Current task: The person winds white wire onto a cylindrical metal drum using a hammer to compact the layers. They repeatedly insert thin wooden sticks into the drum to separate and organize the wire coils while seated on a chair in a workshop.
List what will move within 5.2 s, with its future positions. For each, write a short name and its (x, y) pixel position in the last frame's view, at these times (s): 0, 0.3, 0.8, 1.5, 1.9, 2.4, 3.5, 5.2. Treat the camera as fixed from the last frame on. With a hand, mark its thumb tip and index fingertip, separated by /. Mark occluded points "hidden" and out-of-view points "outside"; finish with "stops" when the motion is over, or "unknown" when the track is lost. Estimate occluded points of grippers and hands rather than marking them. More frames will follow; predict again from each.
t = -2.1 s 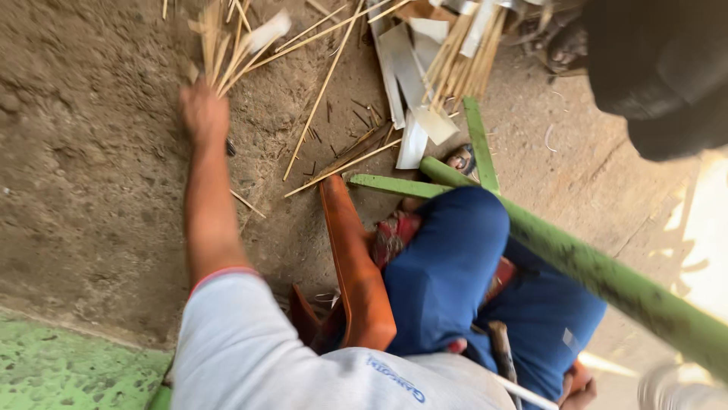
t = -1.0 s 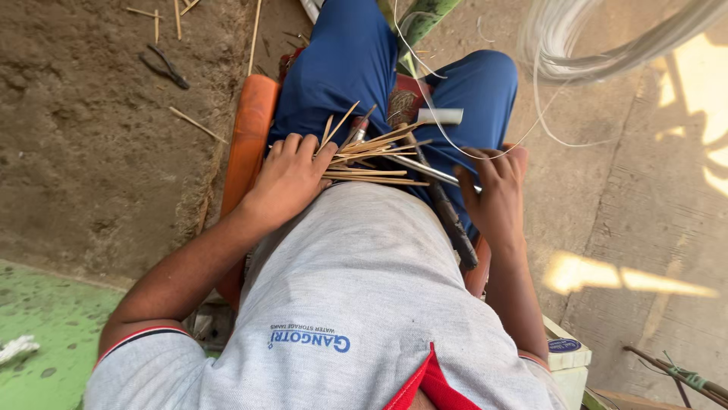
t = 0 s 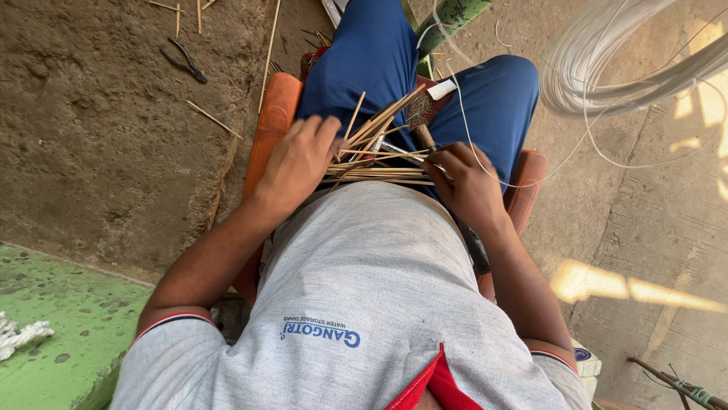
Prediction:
bunch of thin wooden sticks: (373, 157) (379, 155) (374, 155) (385, 146) stops
flat wooden stick: hidden hidden hidden (445, 162) (540, 224) (541, 251) (233, 88) (163, 31)
left hand: (348, 144)/(335, 128) (372, 131)/(360, 119) (366, 136)/(358, 127) (412, 177)/(411, 157) (481, 230)/(489, 215) (397, 200)/(390, 194) (223, 115)/(217, 118) (194, 30)/(187, 31)
right hand: (425, 165)/(430, 158) (424, 158)/(425, 149) (408, 160)/(400, 131) (430, 167)/(431, 155) (498, 212)/(521, 198) (556, 237)/(570, 231) (454, 181)/(456, 164) (573, 192)/(570, 201)

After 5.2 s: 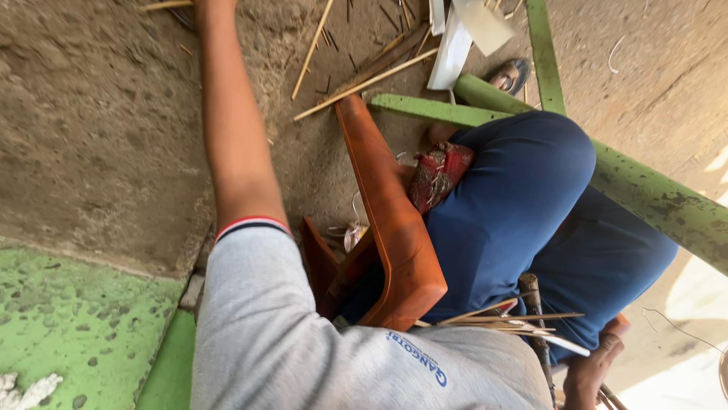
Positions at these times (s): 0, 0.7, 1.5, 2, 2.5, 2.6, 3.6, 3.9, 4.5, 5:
thin wooden wedge stick: hidden hidden hidden (404, 153) outside outside hidden hidden hidden hidden
pointed wooden wedge stick: hidden (322, 61) (300, 80) (447, 149) outside outside outside outside outside outside
left hand: outside (305, 59)/(304, 57) (295, 97)/(289, 88) (415, 176)/(407, 164) outside unknown
right hand: (624, 341)/(611, 333) (628, 334)/(615, 327) (644, 331)/(637, 320) (627, 375)/(647, 365) outside outside unknown

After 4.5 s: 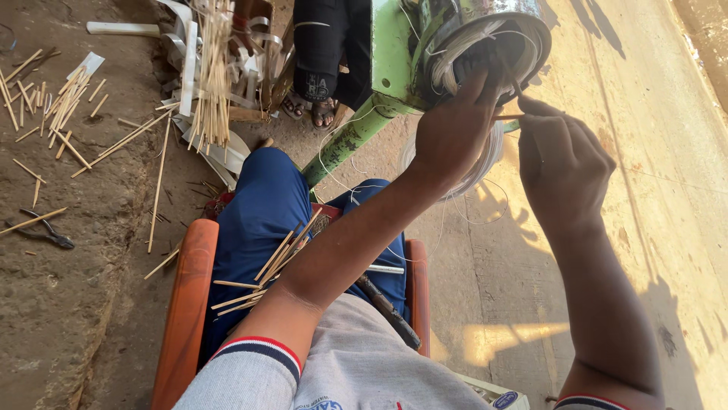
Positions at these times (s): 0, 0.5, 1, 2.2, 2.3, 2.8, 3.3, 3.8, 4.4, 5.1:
bunch of thin wooden sticks: (271, 273) (271, 273) (271, 273) (271, 273) (271, 273) (300, 257) (308, 260) (334, 276) stops
red-faced mallet with metal handle: (381, 269) (381, 269) (381, 269) (381, 269) (381, 269) (356, 255) (428, 246) (668, 279) (531, 193) (545, 247)
thin wooden wedge stick: (515, 87) (514, 88) (512, 77) (513, 122) (513, 122) (513, 122) (513, 122) (513, 122) (502, 105) (511, 95)
pointed wooden wedge stick: (508, 117) (502, 118) (495, 129) (490, 132) (482, 148) (478, 157) (474, 166) (470, 176) (492, 116) (492, 121)
left hand: (496, 110)/(495, 63) (485, 99)/(503, 60) (472, 106)/(488, 69) (448, 109)/(469, 84) (439, 122)/(467, 103) (297, 248)/(276, 219) (299, 266)/(287, 247) (461, 147)/(482, 118) (458, 112)/(495, 65) (479, 137)/(474, 107)
right hand: (531, 117)/(530, 125) (520, 117)/(521, 126) (517, 108)/(515, 122) (370, 261)/(368, 247) (364, 270)/(366, 262) (345, 264)/(348, 249) (419, 274)/(421, 259) (560, 290)/(566, 275) (478, 202)/(475, 201) (489, 212)/(488, 214)

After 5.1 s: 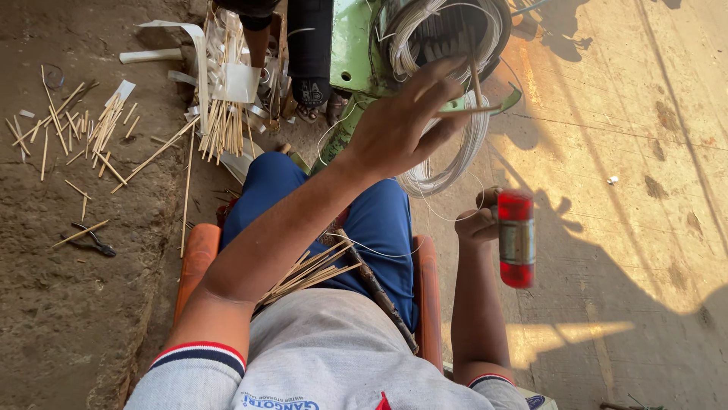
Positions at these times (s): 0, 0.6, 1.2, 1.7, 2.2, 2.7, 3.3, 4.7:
red-faced mallet with metal handle: (512, 233) (486, 139) (486, 172) (507, 174) (496, 118) (506, 176) (460, 224) (335, 283)
thin wooden wedge stick: (475, 82) (469, 79) (469, 78) (467, 69) (468, 62) (469, 62) (468, 63) hidden
pointed wooden wedge stick: (466, 110) (452, 140) (450, 135) (453, 136) (455, 133) (456, 135) (455, 149) (468, 112)
left hand: (455, 128)/(447, 98) (432, 97)/(464, 46) (442, 98)/(460, 42) (444, 97)/(458, 41) (441, 97)/(459, 41) (440, 96)/(458, 43) (456, 110)/(451, 62) (457, 56)/(430, 54)
right hand: (490, 205)/(490, 207) (486, 174)/(488, 164) (481, 177)/(486, 168) (488, 170)/(486, 171) (487, 161)/(488, 161) (487, 168)/(486, 173) (461, 225)/(462, 212) (387, 318)/(367, 286)

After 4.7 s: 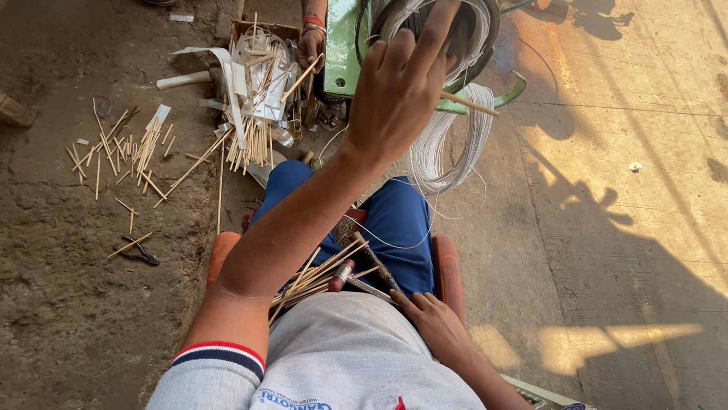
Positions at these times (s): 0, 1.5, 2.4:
red-faced mallet with metal handle: (362, 285) (397, 298) (397, 298)
pointed wooden wedge stick: (469, 104) (453, 83) (433, 68)
left hand: (450, 50)/(423, 52) (369, 97)/(399, 73) (366, 76)/(398, 61)
right hand: (415, 319)/(393, 287) (479, 128)/(493, 131) (449, 102)/(460, 110)

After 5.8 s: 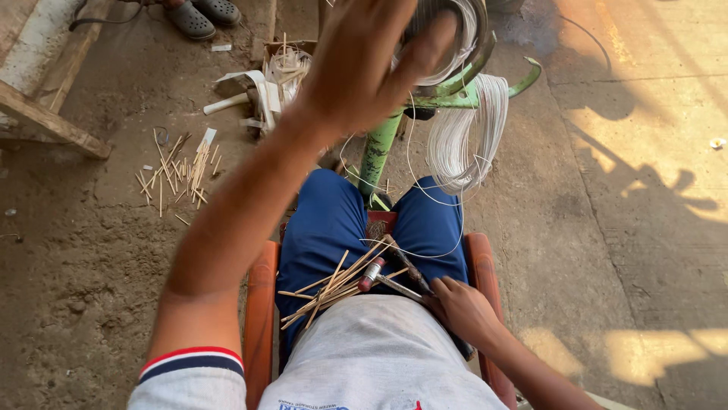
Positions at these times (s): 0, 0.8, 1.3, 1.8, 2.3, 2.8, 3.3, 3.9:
red-faced mallet with metal handle: (392, 285) (474, 270) (410, 217) (417, 131) (418, 158) (407, 139) (399, 178) (395, 179)
left hand: (430, 41)/(437, 16) (423, 114)/(430, 82) (422, 111)/(433, 74) (430, 114)/(436, 77) (429, 118)/(438, 79) (432, 117)/(434, 77) (428, 118)/(435, 79) (423, 119)/(433, 79)
right hand: (422, 298)/(432, 287) (496, 241)/(501, 233) (458, 176)/(474, 157) (479, 148)/(495, 126) (478, 144)/(489, 128) (474, 145)/(491, 121) (481, 138)/(481, 135) (474, 147)/(487, 132)

